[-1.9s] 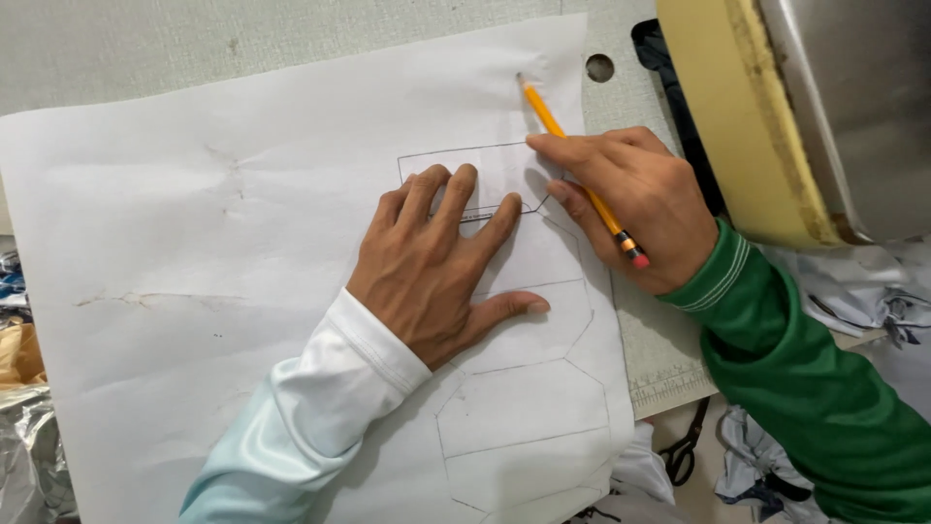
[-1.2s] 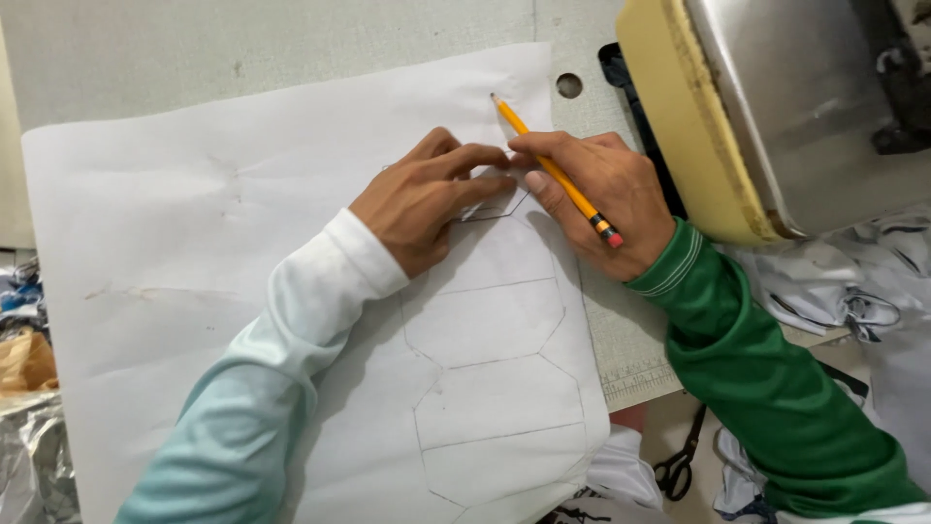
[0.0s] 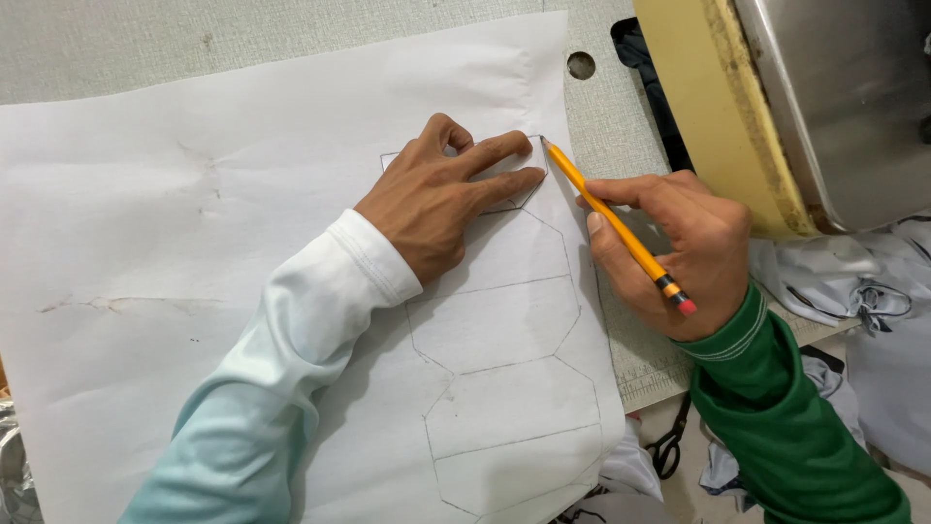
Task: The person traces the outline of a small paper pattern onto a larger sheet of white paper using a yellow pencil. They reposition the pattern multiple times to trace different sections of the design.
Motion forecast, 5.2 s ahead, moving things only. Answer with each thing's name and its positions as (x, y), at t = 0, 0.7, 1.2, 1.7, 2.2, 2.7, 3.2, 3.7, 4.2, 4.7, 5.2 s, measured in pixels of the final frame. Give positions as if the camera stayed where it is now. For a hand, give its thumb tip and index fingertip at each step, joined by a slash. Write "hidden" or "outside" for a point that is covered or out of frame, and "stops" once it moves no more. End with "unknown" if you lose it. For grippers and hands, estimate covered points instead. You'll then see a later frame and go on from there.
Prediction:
yellow pencil with red eraser: (615, 223) (631, 261) (709, 245) (646, 116) (664, 104) (693, 98) (550, 45) (532, 113) (525, 107) (518, 19) (399, 47)
left hand: (436, 202)/(536, 180) (437, 207)/(530, 178) (445, 200)/(529, 179) (442, 197)/(522, 182) (438, 205)/(526, 178) (440, 203)/(527, 176) (435, 204)/(529, 177) (467, 182)/(489, 187) (557, 255)/(507, 183) (574, 266)/(494, 181) (571, 272)/(503, 198)
right hand: (599, 214)/(595, 193) (606, 250)/(603, 224) (641, 222)/(643, 195) (597, 131)/(585, 146) (605, 120)/(599, 132) (621, 112)/(612, 123) (559, 88)/(533, 98) (524, 130)/(533, 134) (522, 120)/(520, 107) (500, 51)/(502, 33) (370, 87)/(387, 99)

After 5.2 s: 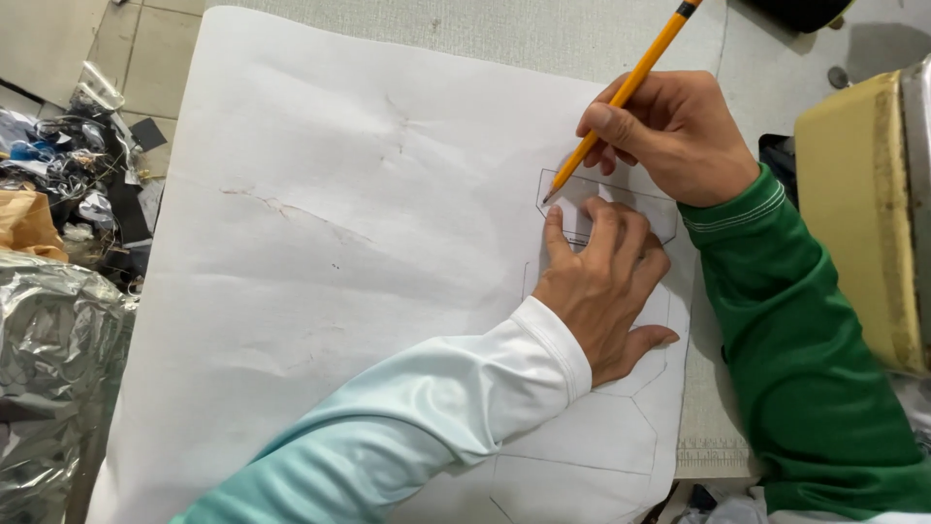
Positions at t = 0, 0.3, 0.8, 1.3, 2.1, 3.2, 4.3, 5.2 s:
yellow pencil with red eraser: (623, 95) (607, 95) (600, 91) (604, 79) (616, 84) (696, 165) (686, 198) (603, 218)
left hand: (673, 332)/(637, 247) (672, 333)/(636, 247) (671, 334)/(634, 245) (672, 337)/(629, 249) (672, 341)/(631, 242) (675, 339)/(637, 246) (583, 235)/(612, 213) (623, 197)/(602, 187)
right hand: (584, 117)/(583, 130) (569, 120)/(571, 129) (567, 110)/(569, 122) (574, 86)/(577, 105) (597, 76)/(591, 97) (624, 160)/(626, 163) (660, 202)/(628, 184) (602, 230)/(610, 210)

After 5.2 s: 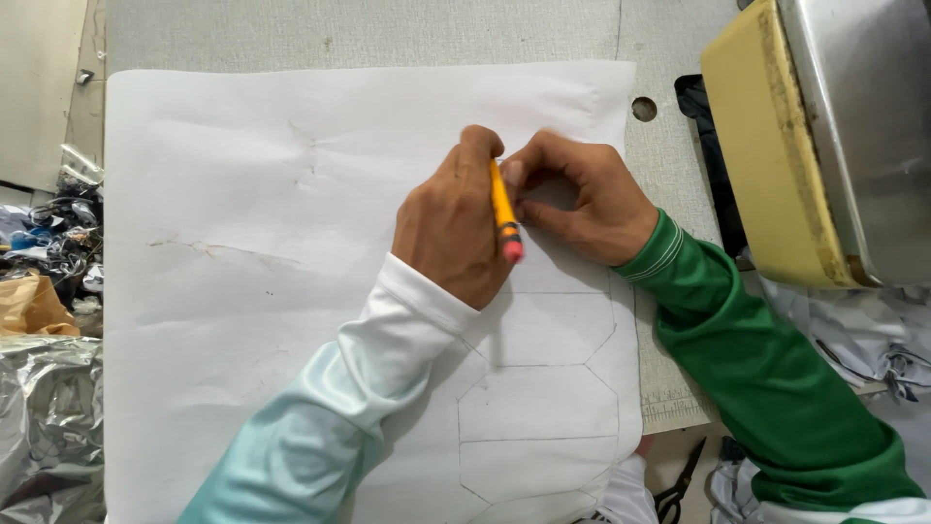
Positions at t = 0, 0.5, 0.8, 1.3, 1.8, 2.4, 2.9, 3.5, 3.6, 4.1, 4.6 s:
yellow pencil with red eraser: (500, 196) (366, 172) (377, 172) (431, 302) (443, 300) (457, 297) (483, 323) (423, 305) (380, 232) (382, 241) (429, 176)
small white paper pattern with cut corners: (535, 191) (535, 191) (535, 191) (535, 191) (535, 191) (535, 191) (535, 191) (535, 191) (535, 191) (548, 209) (513, 195)
left hand: (512, 173)/(493, 166) (423, 111)/(420, 132) (425, 141)/(420, 129) (454, 245)/(450, 240) (462, 242)/(458, 237) (447, 271)/(456, 252) (473, 302)/(477, 284) (451, 222)/(459, 195) (420, 167)/(431, 146) (434, 219)/(401, 159) (497, 193)/(442, 87)
right hand: (514, 207)/(512, 186) (524, 201)/(470, 200) (529, 202)/(463, 197) (512, 211)/(464, 209) (514, 207)/(465, 210) (509, 207)/(469, 215) (508, 210)/(473, 218) (521, 206)/(468, 210) (514, 211)/(470, 215) (566, 170)/(533, 147) (551, 185)/(587, 169)

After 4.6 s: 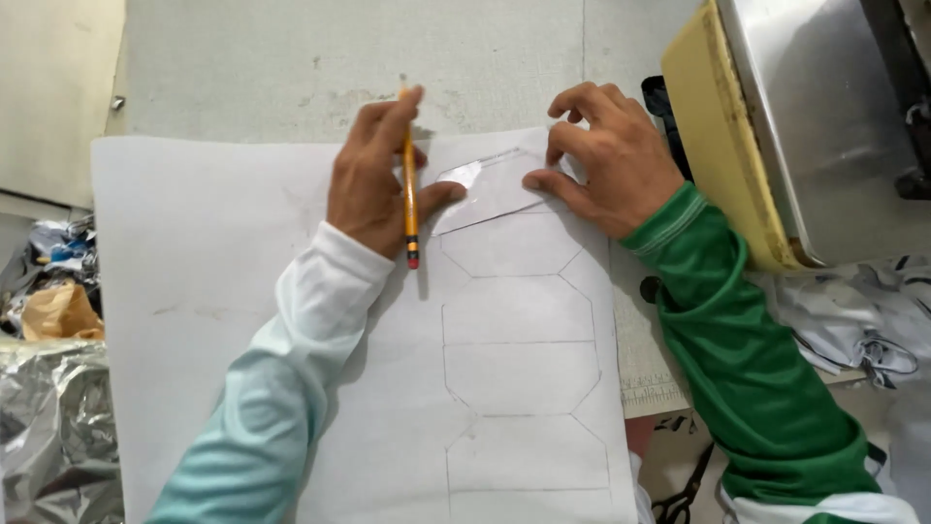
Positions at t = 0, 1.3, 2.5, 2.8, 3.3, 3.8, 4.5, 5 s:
yellow pencil with red eraser: (409, 172) (410, 183) (411, 182) (410, 182) (410, 180) (410, 180) (455, 216) (486, 249)
small white paper pattern with cut corners: (492, 189) (512, 189) stops
left hand: (472, 186)/(417, 91) (461, 190)/(432, 105) (463, 189)/(433, 106) (462, 189)/(430, 106) (459, 192)/(429, 105) (459, 190)/(428, 105) (475, 188)/(496, 147) (489, 210)/(522, 198)
right hand: (527, 179)/(560, 162) (570, 204)/(555, 175) (573, 205)/(556, 173) (574, 208)/(557, 173) (577, 208)/(559, 172) (576, 205)/(558, 174) (569, 203)/(553, 169) (565, 205)/(551, 173)

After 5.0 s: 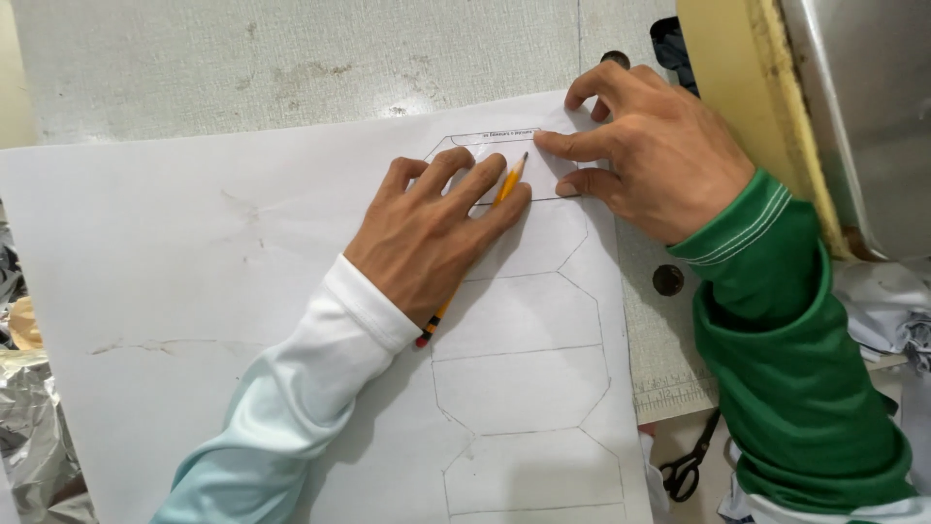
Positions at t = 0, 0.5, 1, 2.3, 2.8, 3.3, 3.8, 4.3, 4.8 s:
yellow pencil with red eraser: (473, 247) (494, 230) (455, 203) (582, 217) (581, 192) (660, 124) (681, 141) (674, 146) (698, 171)
left hand: (474, 201)/(511, 185) (476, 220)/(536, 192) (475, 222)/(533, 193) (481, 222)/(539, 190) (494, 211)/(552, 175) (491, 224)/(547, 177) (497, 224)/(546, 176) (501, 227)/(549, 171) (499, 219)/(545, 170)
right hand: (562, 185)/(544, 148) (558, 187)/(551, 145) (541, 170)/(529, 178) (578, 166)/(560, 149) (592, 162)/(554, 160) (592, 67)/(578, 19) (628, 81)/(597, 114) (612, 91)/(586, 127) (613, 107)/(623, 168)

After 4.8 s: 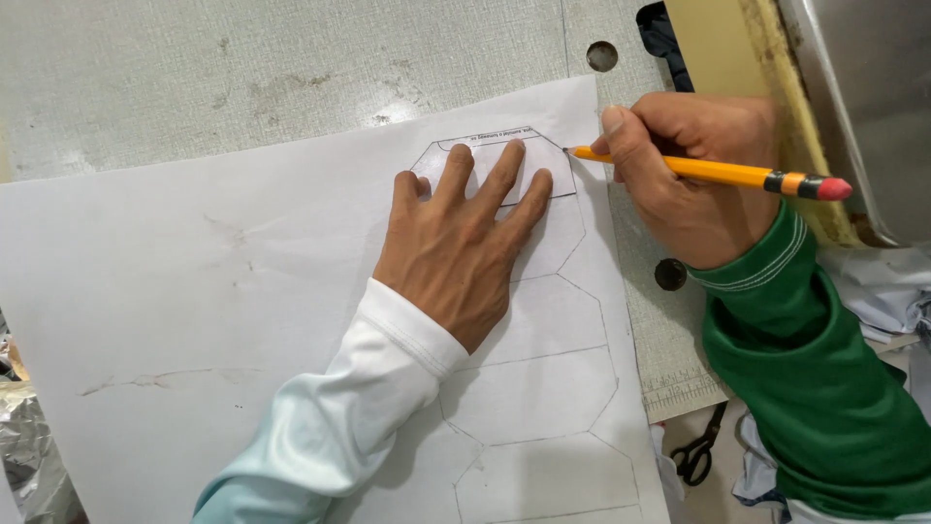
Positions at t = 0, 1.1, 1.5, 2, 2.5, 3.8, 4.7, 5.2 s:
yellow pencil with red eraser: (698, 169) (694, 184) (694, 190) (697, 184) (705, 201) (696, 218) (697, 232) (700, 254)
left hand: (492, 228)/(536, 175) (495, 225)/(536, 176) (489, 235)/(539, 175) (494, 225)/(534, 172) (495, 224)/(536, 174) (502, 233)/(537, 172) (536, 234)/(548, 197) (540, 243)/(552, 191)
right hand: (604, 106)/(618, 168) (607, 120)/(608, 169) (617, 123)/(605, 158) (607, 124)/(612, 170) (629, 126)/(616, 154) (618, 158)/(611, 155) (634, 175)/(622, 178) (627, 203)/(612, 204)

